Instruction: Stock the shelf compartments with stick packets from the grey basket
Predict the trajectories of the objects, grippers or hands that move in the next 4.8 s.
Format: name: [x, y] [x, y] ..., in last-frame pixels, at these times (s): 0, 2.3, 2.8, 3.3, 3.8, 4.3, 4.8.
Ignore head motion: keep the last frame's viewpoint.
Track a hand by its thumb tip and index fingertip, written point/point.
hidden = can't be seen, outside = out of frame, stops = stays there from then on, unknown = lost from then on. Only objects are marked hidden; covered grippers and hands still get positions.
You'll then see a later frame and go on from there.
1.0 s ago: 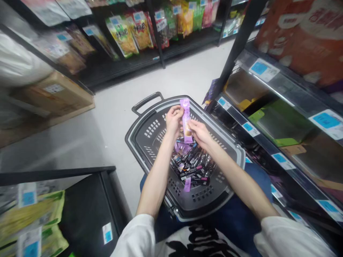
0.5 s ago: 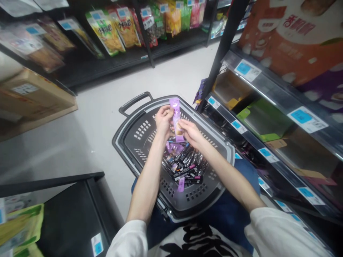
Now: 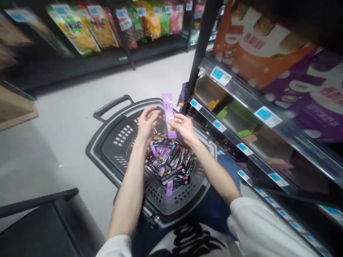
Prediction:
left hand: [160, 112]/[156, 108] [171, 125]/[172, 122] [167, 142]/[169, 143] [166, 148]/[168, 145] [169, 152]/[175, 149] [173, 143]/[176, 141] [169, 121]/[162, 119]

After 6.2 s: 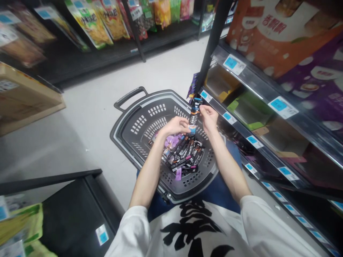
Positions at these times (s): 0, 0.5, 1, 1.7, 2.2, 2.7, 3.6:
left hand: [191, 133]/[189, 128] [194, 127]/[189, 126] [192, 125]/[189, 123] [194, 127]/[191, 122] [193, 127]/[191, 122] [191, 127]/[189, 122] [182, 117]/[183, 111]
right hand: [200, 105]/[200, 106] [202, 104]/[202, 105] [200, 106]/[198, 103] [195, 107]/[195, 107] [195, 107]/[195, 107] [189, 112]/[194, 110] [198, 107]/[209, 99]

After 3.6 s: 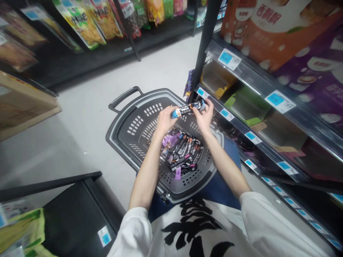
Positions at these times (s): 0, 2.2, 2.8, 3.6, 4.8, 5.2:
black and blue stick packets: hidden hidden hidden hidden [188, 103] [193, 112]
left hand: [178, 116]/[179, 109] [174, 121]/[180, 108] [174, 116]/[179, 110] [181, 143]/[184, 143] [185, 110]/[186, 107] [190, 117]/[188, 114]

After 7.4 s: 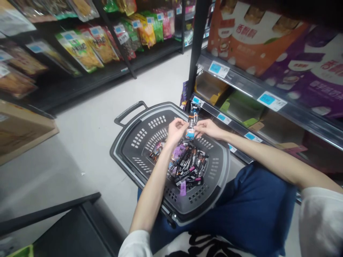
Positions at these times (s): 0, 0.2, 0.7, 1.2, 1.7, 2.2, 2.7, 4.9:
black and blue stick packets: [192, 121] [192, 120] [193, 119] [185, 113] [193, 115] hidden hidden hidden
left hand: [190, 124]/[184, 125] [192, 126]/[188, 123] [196, 132]/[197, 123] [192, 125]/[190, 117] [181, 124]/[189, 118] [192, 128]/[198, 125] [204, 139]/[205, 128] [191, 160]/[188, 159]
right hand: [193, 128]/[195, 132] [192, 128]/[196, 130] [192, 122]/[199, 130] [190, 124]/[193, 123] [196, 110]/[201, 105] [197, 127]/[197, 121] unknown

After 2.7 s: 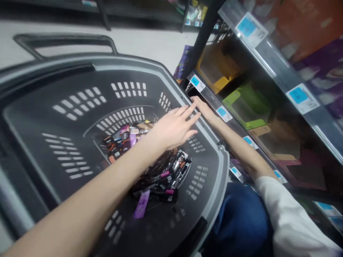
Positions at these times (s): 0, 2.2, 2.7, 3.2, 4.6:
black and brown stick packets: hidden hidden outside [147, 140] [159, 113]
left hand: [195, 131]/[200, 115] [164, 155]/[160, 152] unknown

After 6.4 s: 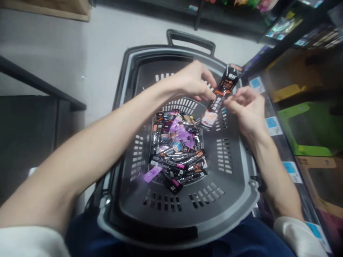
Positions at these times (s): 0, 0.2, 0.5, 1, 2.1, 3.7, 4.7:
black and brown stick packets: [220, 97] [220, 97] [220, 95] [219, 98] [233, 75] [224, 82] hidden
left hand: [217, 100]/[217, 90] [218, 97]/[217, 88] [219, 96]/[216, 87] [218, 99]/[215, 89] [225, 77]/[226, 62] [235, 89]/[224, 80] unknown
right hand: [221, 100]/[236, 97] [222, 100]/[235, 98] [224, 99]/[234, 95] [225, 98]/[233, 94] [236, 91]/[222, 93] [226, 100]/[224, 106] [269, 86]/[243, 91]

